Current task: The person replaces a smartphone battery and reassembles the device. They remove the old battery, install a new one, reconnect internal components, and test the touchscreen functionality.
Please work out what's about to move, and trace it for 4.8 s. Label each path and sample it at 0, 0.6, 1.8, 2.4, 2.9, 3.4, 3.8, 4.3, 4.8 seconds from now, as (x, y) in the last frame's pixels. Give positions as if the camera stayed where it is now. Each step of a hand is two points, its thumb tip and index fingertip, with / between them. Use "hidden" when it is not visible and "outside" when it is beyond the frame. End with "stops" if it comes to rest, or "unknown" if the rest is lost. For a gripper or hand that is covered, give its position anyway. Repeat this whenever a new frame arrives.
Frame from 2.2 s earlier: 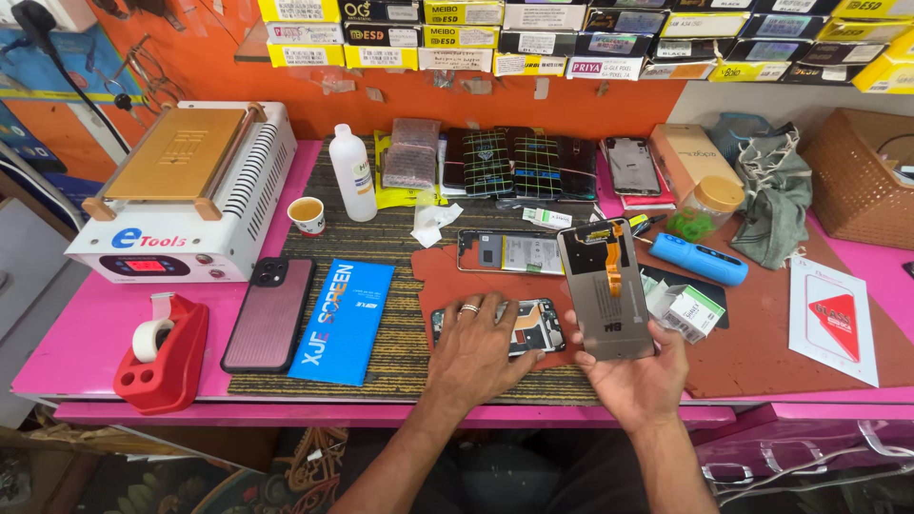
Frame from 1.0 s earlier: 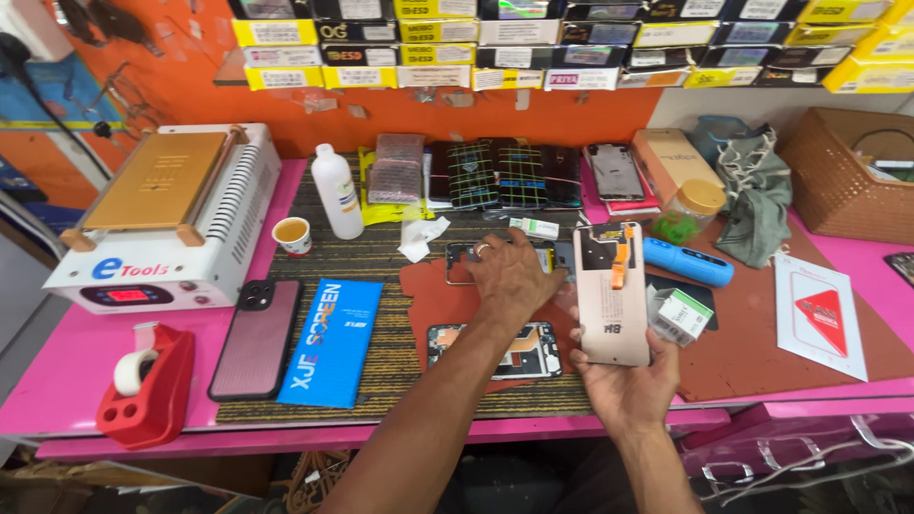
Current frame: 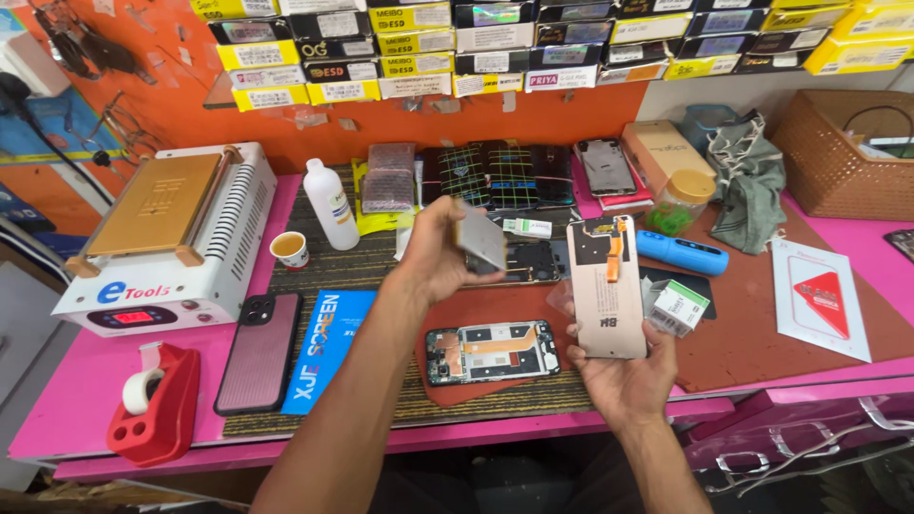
phone display panel with orange flex cable: (607, 288) (600, 291) (555, 286) (550, 328) (544, 318) (545, 318) (535, 318) stops
silver phone battery with yellow edge: (481, 240) (504, 346) (484, 356) stops
left hand: (460, 213)/(482, 213) (475, 359)/(501, 342) (483, 285)/(503, 291) (483, 337)/(486, 328) (537, 335)/(504, 285) (517, 300)/(511, 280) (511, 297)/(506, 276) (499, 278)/(500, 277) (500, 283)/(502, 276)
right hand: (649, 320)/(602, 292) (641, 322)/(597, 289) (585, 338)/(571, 290) (596, 332)/(569, 325) (584, 323)/(556, 317) (584, 328)/(549, 318) (570, 330)/(531, 323) (562, 326)/(522, 320) (569, 327)/(530, 323)

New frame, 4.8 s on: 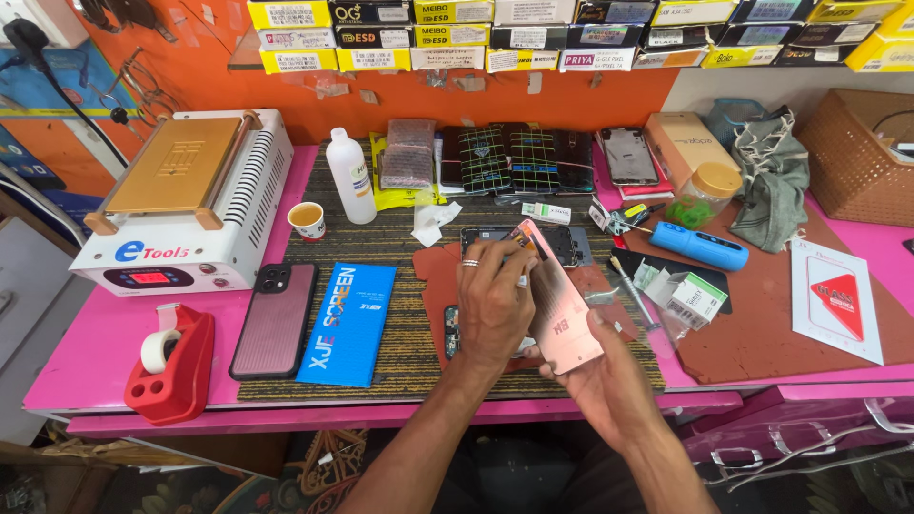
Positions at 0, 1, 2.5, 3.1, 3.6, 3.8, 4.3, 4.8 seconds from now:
phone display panel with orange flex cable: (556, 297) (575, 286) (586, 322) (538, 306) (570, 298) stops
silver phone battery with yellow edge: (517, 334) (517, 334) (517, 334) (517, 334) (517, 334) (522, 324) (521, 313) (518, 326)
left hand: (528, 263)/(531, 256) (524, 282)/(526, 266) (476, 366)/(473, 328) (496, 369)/(473, 309) (501, 361)/(479, 307) (507, 346)/(494, 308) (510, 306)/(500, 303) (510, 315)/(501, 300)
right hand: (596, 312)/(553, 306) (617, 321)/(593, 293) (491, 321)/(489, 309) (527, 291)/(528, 285) (560, 266)/(560, 258) stops

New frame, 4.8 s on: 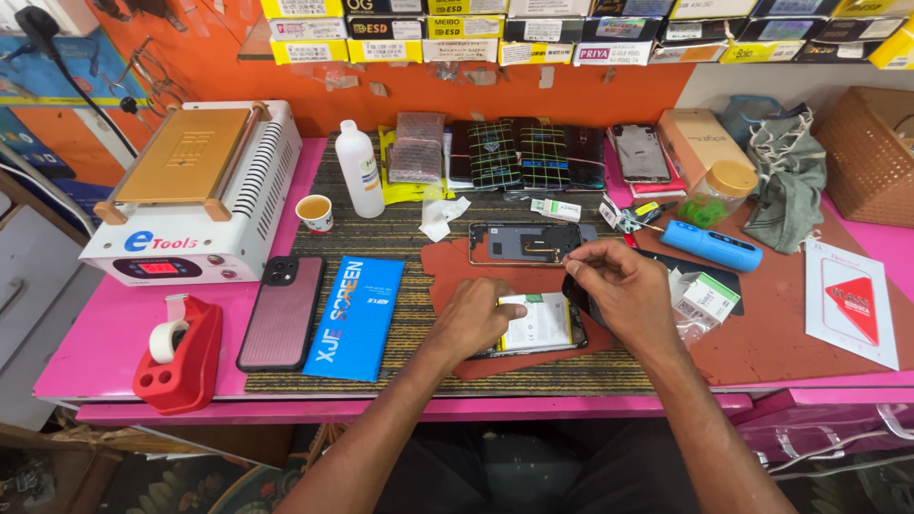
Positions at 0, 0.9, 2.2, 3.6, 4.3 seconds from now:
phone display panel with orange flex cable: (581, 298) (601, 332) (616, 325) (564, 327) (547, 338)
silver phone battery with yellow edge: (536, 321) (512, 332) stops
left hand: (522, 310)/(513, 295) (467, 322)/(486, 307) (464, 323)/(487, 306) (448, 321)/(473, 304) (446, 318)/(468, 302)
right hand: (573, 266)/(573, 258) (503, 341)/(493, 328) (514, 342)/(491, 335) (512, 340)/(494, 337) (498, 311)/(487, 306)

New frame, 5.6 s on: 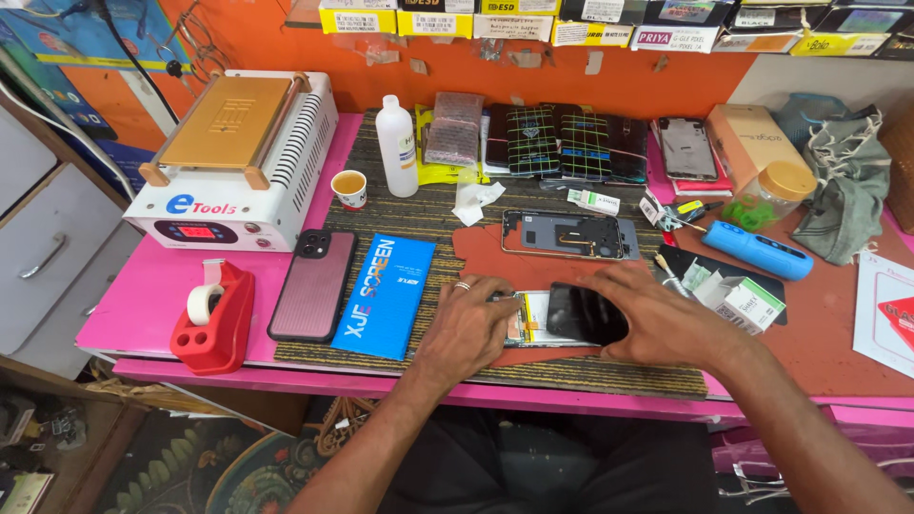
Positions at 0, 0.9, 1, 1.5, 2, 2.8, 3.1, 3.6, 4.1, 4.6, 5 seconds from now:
small white and green carton: (751, 307) (751, 307) (751, 307) (751, 307) (751, 307) (751, 307) (751, 307) (751, 307) (784, 314) (768, 316) (768, 316)
clear plastic wrapper: (710, 300) (710, 300) (710, 300) (710, 300) (710, 300) (710, 300) (706, 305) (700, 312) (696, 317) (701, 325) (841, 285)
left hand: (502, 317)/(518, 304) (503, 318)/(514, 299) (505, 318)/(515, 301) (513, 332)/(515, 301) (520, 299)/(520, 289) stops
right hand: (607, 358)/(574, 277) (580, 328)/(581, 279) (581, 340)/(581, 303) (554, 390)/(540, 350) (559, 371)/(555, 348) (696, 319)/(698, 301) (670, 284)/(688, 281) (669, 269)/(680, 269) (685, 292)/(694, 292) (684, 347)/(710, 321) (851, 289)/(844, 273)

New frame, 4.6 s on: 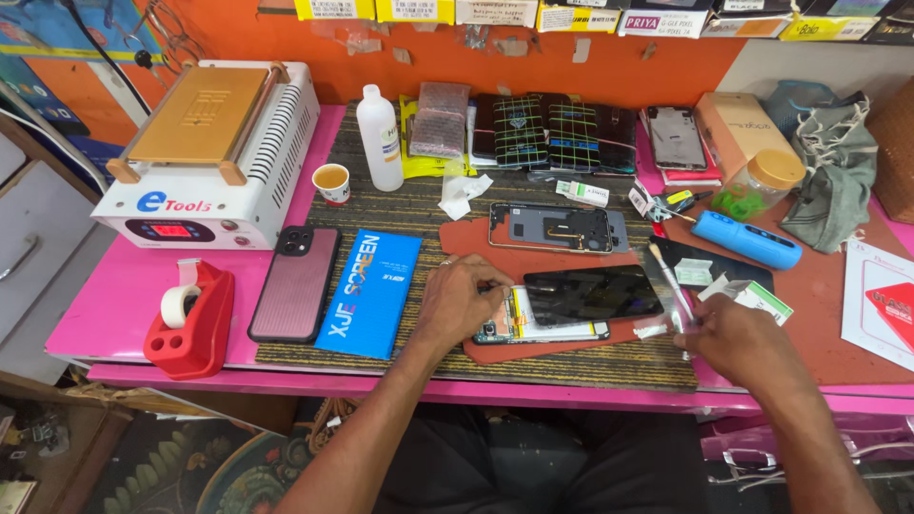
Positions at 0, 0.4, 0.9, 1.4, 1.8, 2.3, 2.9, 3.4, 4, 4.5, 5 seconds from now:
thin metal-handled brush tool: (671, 283) (671, 283) (671, 283) (676, 279) (680, 279) (671, 363) (568, 400) (571, 400) stops
clear plastic wrapper: (693, 317) (831, 273) hidden hidden hidden hidden hidden hidden hidden hidden hidden
right hand: (675, 337)/(700, 310) (839, 276)/(832, 259) (810, 226)/(816, 212) (688, 307)/(696, 295) (681, 298)/(694, 288) (623, 352)/(632, 345) (546, 381)/(554, 368) (547, 375)/(556, 371) stops

